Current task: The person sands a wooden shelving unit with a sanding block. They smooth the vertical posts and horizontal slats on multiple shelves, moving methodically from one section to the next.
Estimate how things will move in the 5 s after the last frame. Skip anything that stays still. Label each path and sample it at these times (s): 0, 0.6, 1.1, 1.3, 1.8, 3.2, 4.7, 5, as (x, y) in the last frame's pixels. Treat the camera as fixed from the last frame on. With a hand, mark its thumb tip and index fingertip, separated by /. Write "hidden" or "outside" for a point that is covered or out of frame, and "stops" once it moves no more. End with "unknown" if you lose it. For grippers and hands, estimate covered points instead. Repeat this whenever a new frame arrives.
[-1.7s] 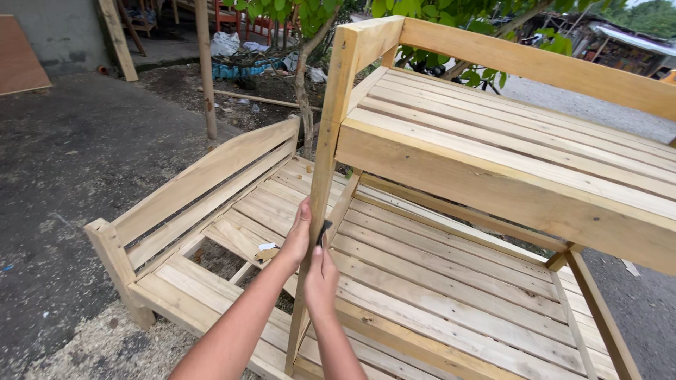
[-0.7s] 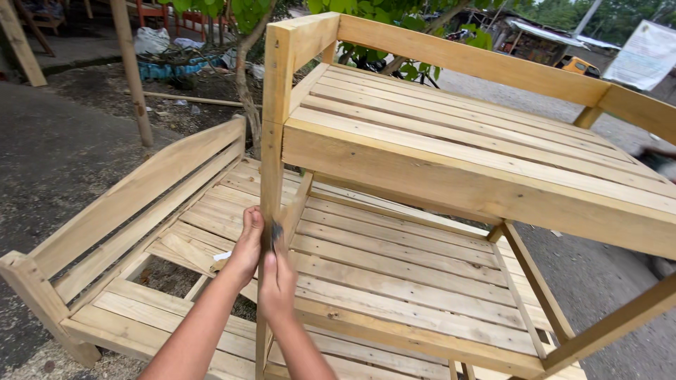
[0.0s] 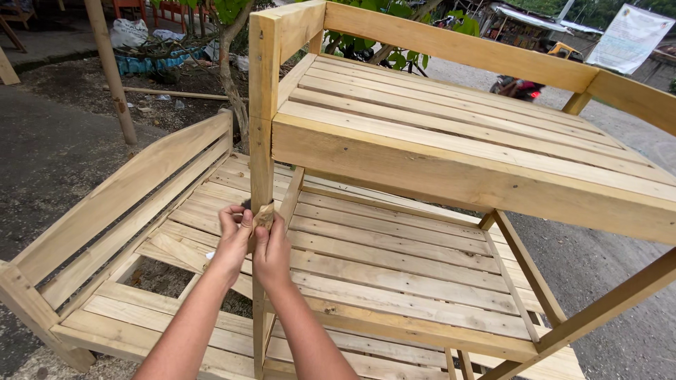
black sandpaper sheet with tan backing: (263, 216) (259, 208) (263, 194) (265, 235) (265, 236) (265, 168) (272, 173) (269, 230)
left hand: (247, 209)/(242, 207) (226, 228)/(226, 223) (217, 222)/(217, 218) (222, 225)/(223, 220) (230, 234)/(227, 226) (239, 242)/(235, 234) (243, 234)/(240, 227) (234, 233)/(235, 228)
right hand: (261, 227)/(268, 212) (246, 199)/(263, 190) (246, 188)/(258, 189) (246, 223)/(257, 227) (248, 229)/(257, 229) (251, 170)/(257, 171) (254, 173)/(270, 164) (251, 218)/(266, 209)

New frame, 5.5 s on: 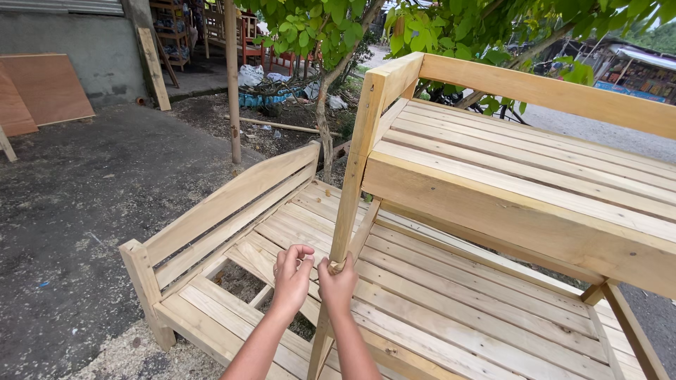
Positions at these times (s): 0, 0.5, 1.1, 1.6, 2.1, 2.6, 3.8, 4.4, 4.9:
black sandpaper sheet with tan backing: (335, 267) (334, 267) (334, 246) (332, 253) (331, 255) (329, 255) (327, 261) (334, 266) (330, 281)
left hand: (310, 258)/(309, 253) (307, 261)/(306, 254) (307, 263)/(305, 255) (314, 262)/(311, 253) (313, 262)/(310, 254) (304, 255)/(304, 250) (303, 252)/(304, 247) (320, 242)/(324, 235) (326, 240)/(329, 235)
right hand: (324, 253)/(334, 247) (322, 250)/(336, 240) (321, 232)/(337, 226) (321, 240)/(334, 235) (319, 243)/(336, 234) (320, 241)/(337, 230) (318, 256)/(328, 251) (327, 279)/(345, 239) (320, 286)/(342, 244)

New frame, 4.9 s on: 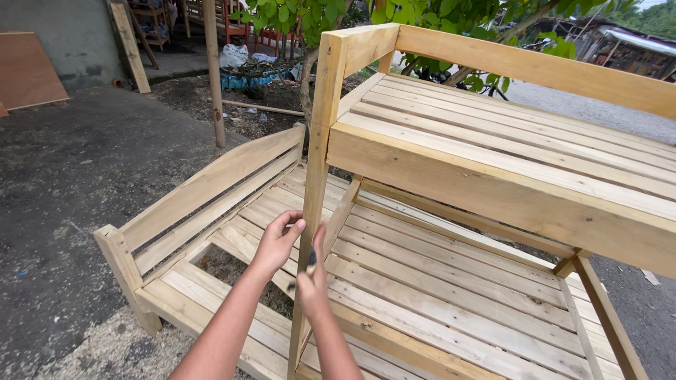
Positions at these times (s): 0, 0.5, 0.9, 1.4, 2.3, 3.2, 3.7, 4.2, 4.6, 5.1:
black sandpaper sheet with tan backing: (311, 262) (321, 249) (329, 204) (326, 207) (330, 207) (272, 298) (279, 226) (307, 222) (318, 245) (320, 246)
left hand: (305, 221)/(309, 217) (307, 222)/(307, 219) (307, 223)/(308, 219) (308, 225)/(310, 221) (311, 225)/(313, 221) (267, 283)/(266, 274) (275, 221)/(273, 206) (313, 221)/(310, 204) (292, 226)/(317, 218) (295, 233)/(309, 219)
right hand: (300, 267)/(322, 225) (309, 253)/(322, 228) (321, 211)/(330, 191) (321, 212)/(333, 187) (326, 206)/(338, 182) (290, 278)/(284, 277) (339, 252)/(336, 238) (329, 273)/(315, 241) (330, 275)/(315, 248) (321, 283)/(318, 249)

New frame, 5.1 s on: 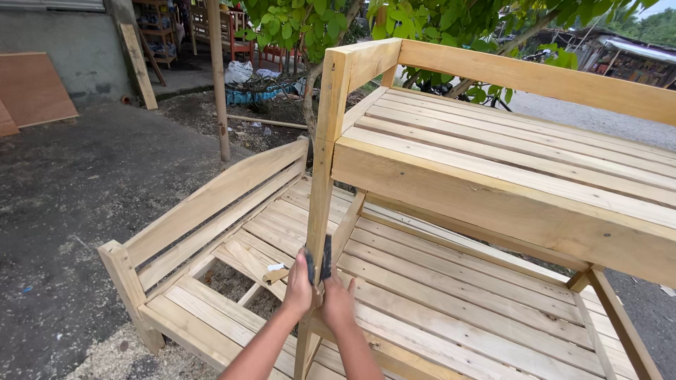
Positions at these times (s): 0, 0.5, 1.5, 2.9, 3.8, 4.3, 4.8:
black sandpaper sheet with tan backing: (324, 260) (326, 252) (308, 256) (369, 315) (376, 333) (370, 335) (370, 330)
left hand: (299, 247)/(314, 232) (310, 239)/(313, 227) (288, 249)/(301, 249) (354, 306)/(348, 296) (335, 342)/(345, 308) (349, 326)/(343, 297) (348, 325)/(342, 296)
right hand: (326, 298)/(323, 262) (326, 299)/(324, 262) (343, 312)/(338, 276) (389, 319)/(384, 306) (381, 351)/(391, 316) (370, 362)/(382, 325) (366, 355)/(382, 320)

